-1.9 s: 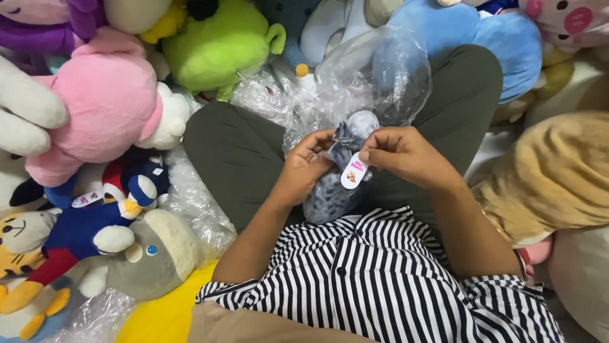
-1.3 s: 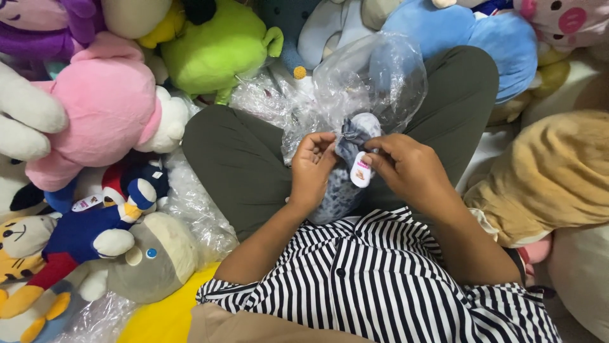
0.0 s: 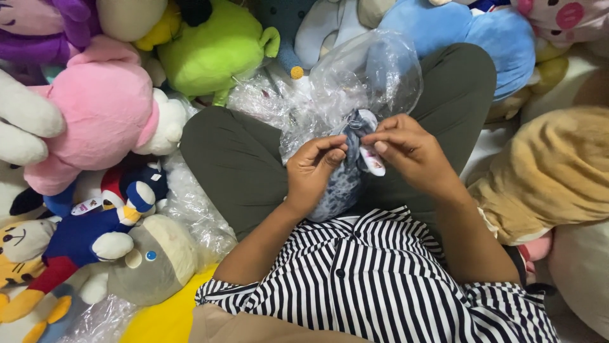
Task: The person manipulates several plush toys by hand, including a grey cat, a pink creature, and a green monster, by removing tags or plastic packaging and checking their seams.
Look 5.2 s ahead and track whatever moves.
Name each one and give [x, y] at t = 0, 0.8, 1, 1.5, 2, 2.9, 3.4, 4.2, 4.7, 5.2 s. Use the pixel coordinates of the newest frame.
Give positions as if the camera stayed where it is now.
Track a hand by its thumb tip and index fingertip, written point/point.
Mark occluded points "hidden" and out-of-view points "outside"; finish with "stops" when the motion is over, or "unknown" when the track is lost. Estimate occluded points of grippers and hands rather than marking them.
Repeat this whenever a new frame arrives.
grey spotted plush toy: [341, 173] [342, 173] [342, 174] [343, 174] [343, 174] [343, 174] [320, 162] [298, 127] stops
left hand: [345, 150]/[343, 138] [345, 149]/[343, 146] [344, 145]/[343, 142] [338, 147]/[332, 132] [341, 150]/[331, 132] [340, 151]/[328, 133] [317, 112]/[305, 94] [311, 107]/[300, 96] [308, 111]/[298, 97] [309, 115]/[301, 100]
right hand: [375, 145]/[364, 137] [359, 142]/[354, 141] [358, 148]/[359, 131] [361, 146]/[356, 126] [359, 153]/[349, 134] [359, 155]/[348, 136] [325, 119]/[320, 96] [324, 108]/[323, 96] [323, 114]/[318, 99] [321, 119]/[315, 104]

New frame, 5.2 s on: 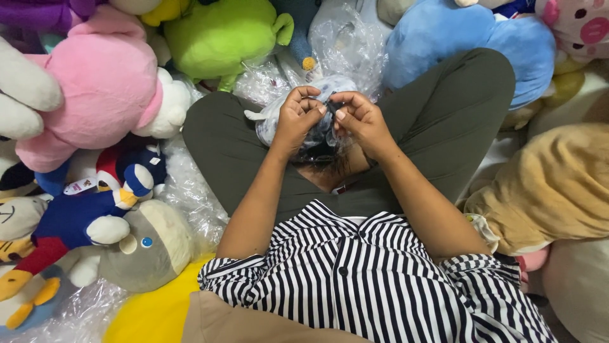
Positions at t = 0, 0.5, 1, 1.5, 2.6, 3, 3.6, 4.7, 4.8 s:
left hand: [324, 108]/[317, 91] [324, 108]/[317, 92] [329, 114]/[320, 95] [328, 117]/[320, 101] [333, 119]/[326, 104] stops
right hand: [336, 113]/[332, 97] [335, 113]/[331, 99] [337, 110]/[334, 106] [335, 113]/[335, 111] stops

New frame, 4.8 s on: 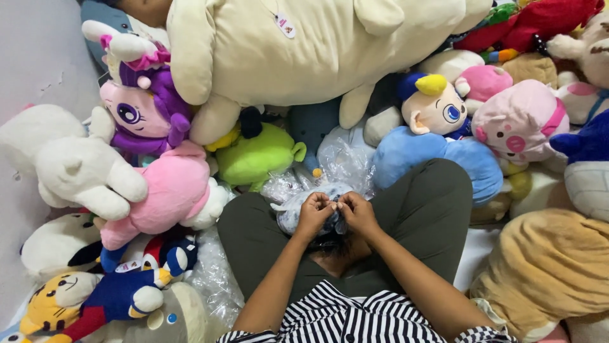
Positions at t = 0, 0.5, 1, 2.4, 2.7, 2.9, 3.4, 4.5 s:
grey spotted plush toy: [317, 209] [317, 210] [317, 193] hidden hidden hidden hidden hidden
left hand: [337, 206]/[329, 199] [335, 201]/[330, 198] [281, 171]/[278, 163] unknown
right hand: [339, 203]/[339, 203] [340, 200]/[342, 198] [332, 206]/[357, 172] [328, 169]/[325, 167] [336, 172]/[333, 170] [342, 164]/[338, 162] [397, 122]/[426, 111] [411, 117]/[430, 107]

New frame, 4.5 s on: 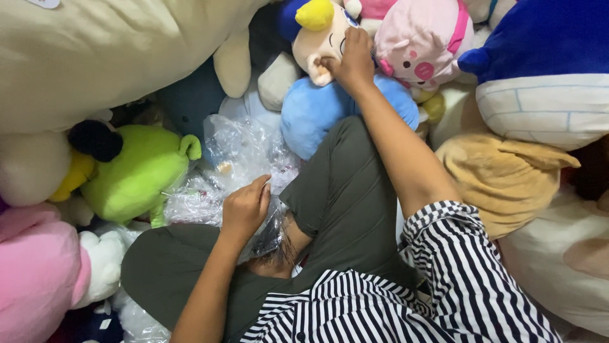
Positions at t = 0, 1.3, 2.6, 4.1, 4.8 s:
pale pink pig plush with headband: [424, 40] [203, 212] [213, 243] [222, 227] [45, 277]
left hand: [267, 186]/[268, 176] [172, 236]/[173, 218] [240, 241]/[241, 238] [242, 238]/[206, 223] [72, 332]/outside
right hand: [327, 58]/[346, 39] [255, 213]/[275, 208] [253, 236]/[247, 218] [276, 267]/[284, 258] [295, 227]/[310, 234]

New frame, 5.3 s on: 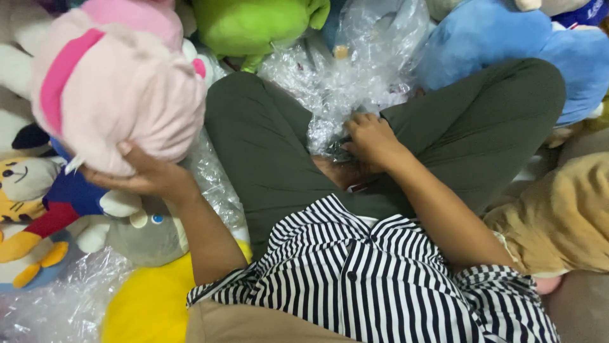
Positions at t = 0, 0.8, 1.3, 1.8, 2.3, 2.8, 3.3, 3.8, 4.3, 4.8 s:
pale pink pig plush with headband: [119, 95] [176, 105] [176, 116] [179, 114] [180, 116] [180, 58] stops
green one-eyed monster plush: [257, 21] [257, 21] [247, 19] [246, 18] [251, 17] [251, 20] [270, 5] outside outside outside
left hand: [125, 147]/[87, 168] [188, 117]/[171, 111] [195, 113]/[181, 112] [196, 114]/[182, 112] [197, 115]/[182, 113] [237, 57]/[215, 34] outside [235, 29]/[225, 12] outside outside
right hand: [344, 141]/[347, 122] [309, 49]/[293, 24] [298, 37]/[287, 29] [278, 12]/[289, 7] outside outside outside outside outside outside

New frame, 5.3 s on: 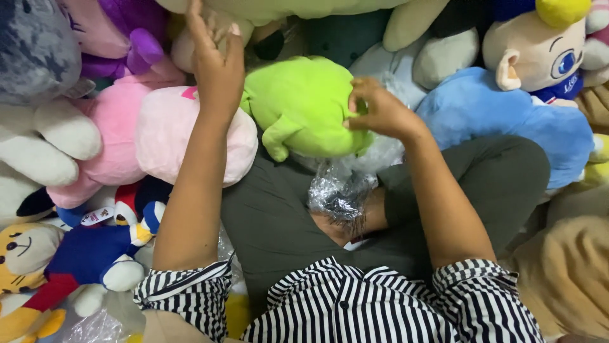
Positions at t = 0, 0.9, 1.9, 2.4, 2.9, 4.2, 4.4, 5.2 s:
green one-eyed monster plush: [304, 107] [336, 134] [297, 92] [306, 100] [287, 108] stops
clear crumpled plastic bag: [381, 138] [381, 138] [381, 138] [381, 138] [381, 138] [385, 126] [382, 126] [374, 123]
left hand: [230, 28]/outside [284, 131]/[247, 68] [268, 129]/[276, 122] [254, 112]/[256, 81] [333, 175]/[316, 143] [336, 145]/[345, 123] [331, 150]/[334, 137] [335, 150]/[334, 141]
right hand: [347, 125]/[355, 115] [339, 197]/[347, 201] [421, 145]/[424, 134] [445, 150]/[430, 125] [349, 179]/[351, 170] [366, 133]/[366, 107] [391, 136]/[384, 130] [363, 127]/[382, 120]

